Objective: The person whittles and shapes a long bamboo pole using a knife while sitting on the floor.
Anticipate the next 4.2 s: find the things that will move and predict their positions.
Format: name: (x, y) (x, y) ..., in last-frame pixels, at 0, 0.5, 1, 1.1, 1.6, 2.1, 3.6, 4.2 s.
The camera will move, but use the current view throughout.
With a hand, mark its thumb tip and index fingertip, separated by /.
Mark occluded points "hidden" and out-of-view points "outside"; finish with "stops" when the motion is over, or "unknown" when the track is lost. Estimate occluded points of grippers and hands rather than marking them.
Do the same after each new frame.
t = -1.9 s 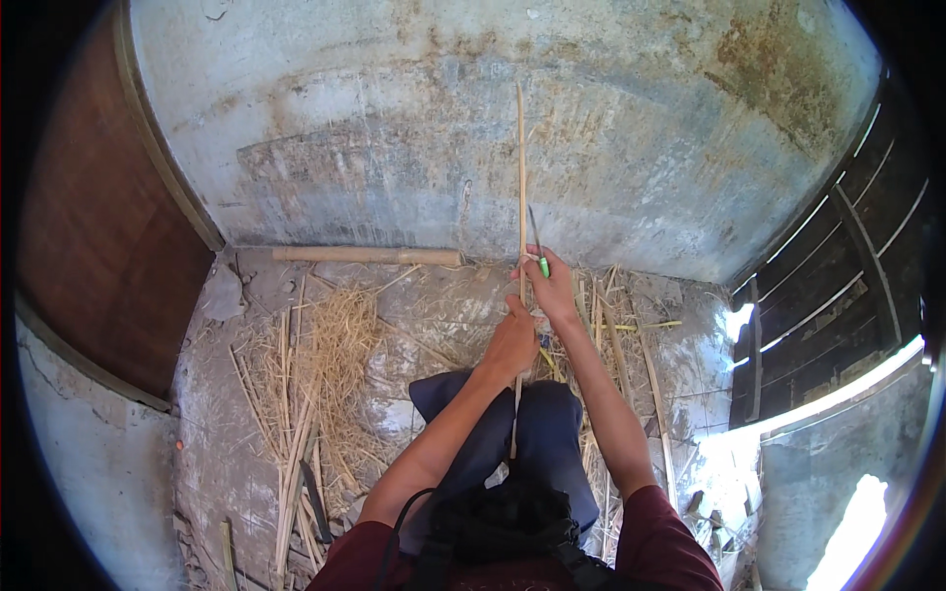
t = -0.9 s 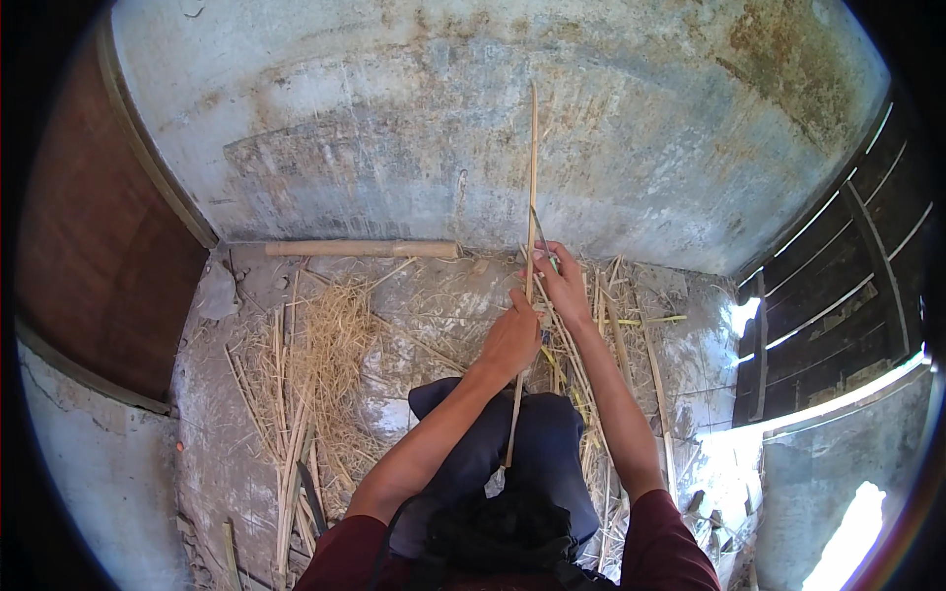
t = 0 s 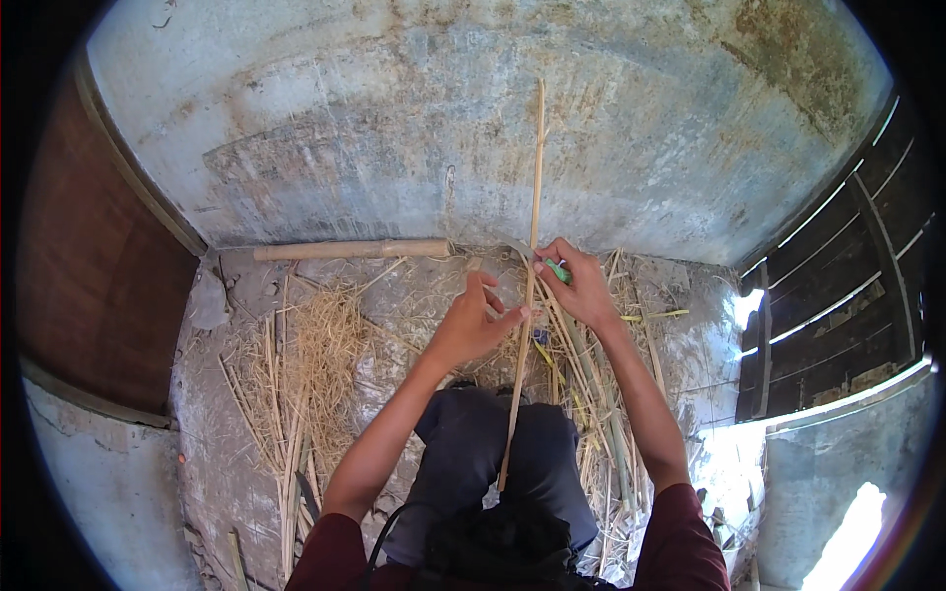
long thin bamboo strip: (531, 284) (553, 290) (536, 289) (531, 290) (522, 287) (524, 290) stops
green-handled knife: (544, 263) (564, 276) (561, 266) (553, 266) (544, 265) (544, 273) (552, 241) (548, 255)
left hand: (527, 309)/(495, 292) (552, 326)/(561, 334) (544, 317)/(544, 327) (537, 317)/(539, 327) (531, 322)/(535, 324) (532, 323)/(535, 326) (509, 242)/(518, 235) (505, 259)/(510, 253)
right hand: (541, 265)/(546, 256) (544, 281)/(554, 263) (547, 279)/(550, 263) (543, 279)/(543, 266) (528, 286)/(532, 267) (532, 290)/(536, 268) (558, 246)/(563, 232) (556, 259)/(561, 250)

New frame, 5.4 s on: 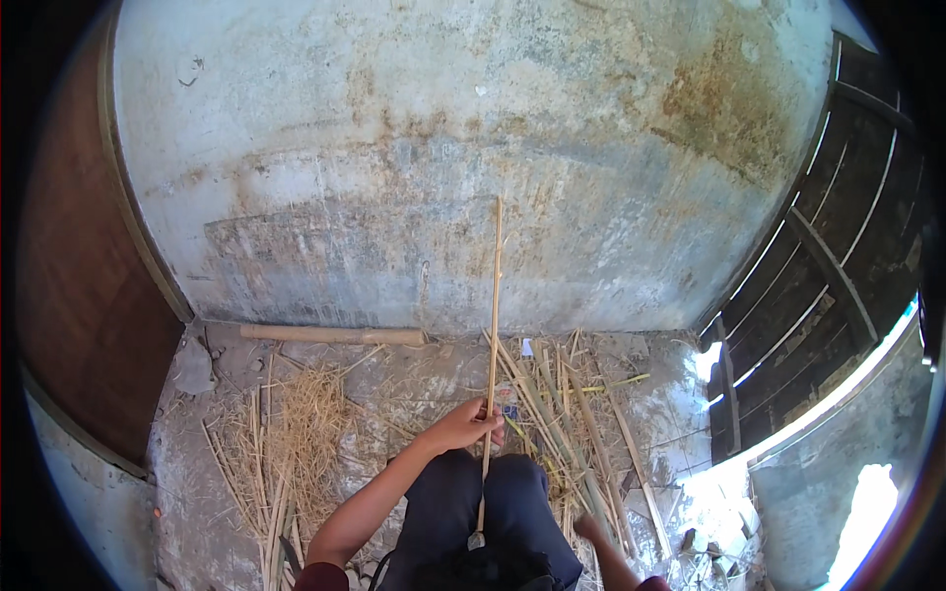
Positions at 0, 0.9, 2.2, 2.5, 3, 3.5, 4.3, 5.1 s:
long thin bamboo strip: (494, 369) (339, 370) hidden hidden hidden hidden hidden (262, 542)
left hand: (502, 418)/(500, 417) (351, 411)/(356, 404) (370, 560)/(364, 573) (366, 543)/(362, 559) (359, 523)/(358, 540) (368, 511)/(369, 529) (372, 502)/(379, 525) (261, 568)/(248, 580)
right hand: (572, 521)/(577, 519) (551, 571)/(551, 576) (543, 558)/(546, 564) (537, 527)/(540, 533) (529, 495)/(534, 501) (533, 494)/(538, 499) (530, 481)/(536, 486) (562, 424)/(571, 421)

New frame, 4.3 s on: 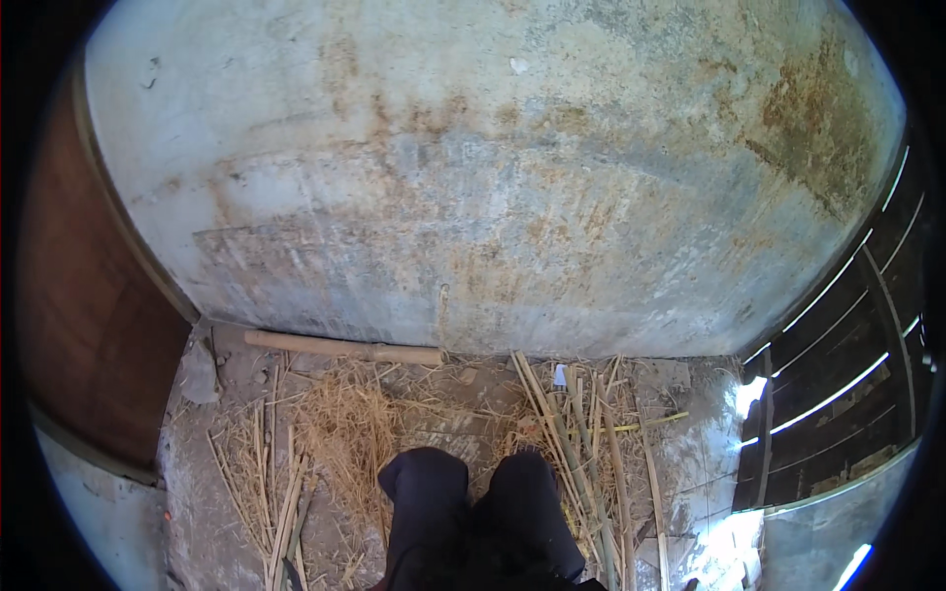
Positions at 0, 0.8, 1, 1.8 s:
long thin bamboo strip: hidden (268, 582) outside outside
left hand: (381, 545)/(386, 565) outside outside outside
right hand: (551, 528)/(557, 531) (596, 482)/(607, 474) (594, 487)/(604, 479) (600, 469)/(599, 463)

